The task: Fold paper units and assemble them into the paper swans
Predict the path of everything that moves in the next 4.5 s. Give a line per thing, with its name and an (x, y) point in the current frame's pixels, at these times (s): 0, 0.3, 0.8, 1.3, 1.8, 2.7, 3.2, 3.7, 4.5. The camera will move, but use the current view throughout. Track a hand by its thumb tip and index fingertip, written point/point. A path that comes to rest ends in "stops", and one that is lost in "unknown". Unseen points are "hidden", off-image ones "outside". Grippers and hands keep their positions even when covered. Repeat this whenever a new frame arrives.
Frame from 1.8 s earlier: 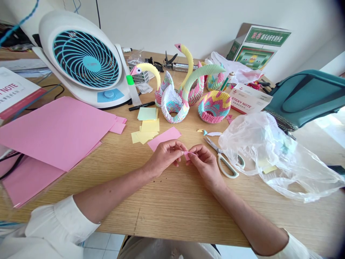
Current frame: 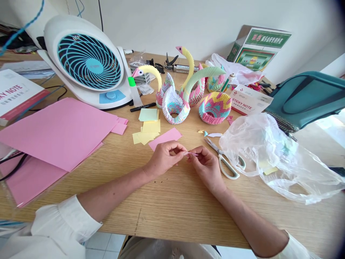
small folded pink paper piece: (190, 153) (188, 153) (187, 151) (190, 150) (188, 152) (188, 153) (196, 138) (206, 139) (204, 134)
left hand: (189, 152)/(186, 155) (184, 154)/(184, 156) (182, 150)/(183, 153) (190, 154)/(192, 153) (190, 153)/(187, 155) (186, 152)/(184, 157) (195, 138)/(189, 145) (208, 142)/(203, 139) (205, 130)/(199, 136)
right hand: (189, 154)/(190, 156) (189, 156)/(188, 157) (191, 152)/(186, 152) (191, 153)/(191, 153) (190, 153)/(191, 154) (191, 155)/(189, 157) (203, 145)/(204, 137) (212, 140)/(209, 138) (213, 133)/(206, 136)

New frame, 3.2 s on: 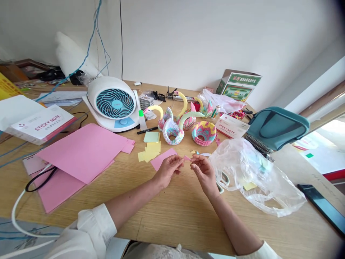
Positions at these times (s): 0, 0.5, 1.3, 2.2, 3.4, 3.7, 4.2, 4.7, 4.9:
small folded pink paper piece: (187, 158) (193, 159) (192, 156) (194, 154) (203, 138) (205, 122) (207, 116) stops
left hand: (185, 158)/(182, 164) (194, 162)/(192, 159) (192, 153)/(189, 157) (195, 154)/(193, 156) (185, 125)/(187, 122) (198, 116)/(202, 109) (199, 115)/(203, 114) stops
right hand: (192, 164)/(193, 157) (197, 160)/(196, 159) (197, 155)/(194, 157) (198, 154)/(197, 154) (206, 135)/(205, 135) (210, 120)/(209, 122) (211, 113)/(211, 117) unknown

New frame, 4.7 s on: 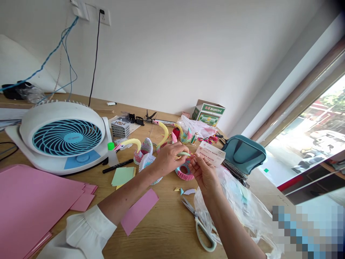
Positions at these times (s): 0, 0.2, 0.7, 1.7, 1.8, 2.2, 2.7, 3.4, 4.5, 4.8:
small folded pink paper piece: (192, 156) (192, 156) (192, 156) (190, 154) (190, 154) (188, 152) stops

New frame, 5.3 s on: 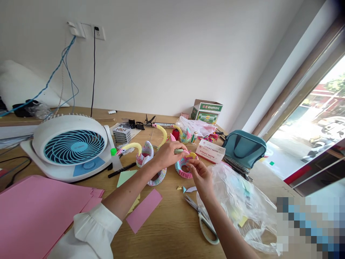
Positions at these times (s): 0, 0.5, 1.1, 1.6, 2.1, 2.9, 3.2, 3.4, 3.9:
white paper swan with green neck: (157, 170) (157, 171) (157, 172) (157, 172) (157, 172) (157, 172) (157, 172) (158, 171) (150, 172)
left hand: (188, 152)/(187, 153) (189, 153)/(188, 156) (157, 144)/(160, 145) (122, 182)/(128, 199) (144, 167)/(137, 185) (145, 168)/(147, 172) (163, 159)/(166, 155) (163, 157)/(167, 164) (166, 158)/(169, 160)
right hand: (190, 165)/(189, 163) (194, 173)/(192, 174) (182, 221)/(178, 224) (175, 236)/(171, 242) (176, 230)/(173, 237) (185, 210)/(180, 213) (193, 160)/(193, 152) (185, 152)/(183, 149) (187, 146)/(182, 144)

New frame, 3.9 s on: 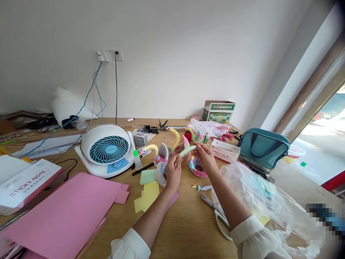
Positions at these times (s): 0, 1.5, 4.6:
white paper swan with green neck: (166, 170) (174, 173) (177, 177)
left hand: (180, 156)/(182, 159) (191, 142)/(188, 152) (144, 183)/(150, 176)
right hand: (197, 145)/(194, 144) (199, 144)/(197, 149) (185, 205)/(186, 212)

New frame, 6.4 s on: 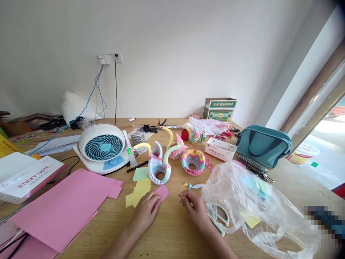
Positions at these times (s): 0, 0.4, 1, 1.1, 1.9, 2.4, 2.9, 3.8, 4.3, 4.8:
small pink paper rectangle: (159, 196) (157, 198) (158, 209) (160, 209) (159, 219) stops
left hand: (157, 202)/(162, 202) (158, 202)/(157, 197) (160, 208)/(157, 200) (159, 207)/(158, 201) (161, 200)/(162, 193) (179, 150)/(183, 145) (183, 150)/(184, 147) (182, 150)/(186, 146) (184, 145)/(182, 149) (184, 145)/(182, 149)
right hand: (182, 196)/(180, 199) (182, 199)/(180, 201) (179, 204)/(177, 205) (178, 204)/(176, 202) (191, 154)/(190, 152) (186, 147)/(183, 146) (186, 149)/(184, 147) stops

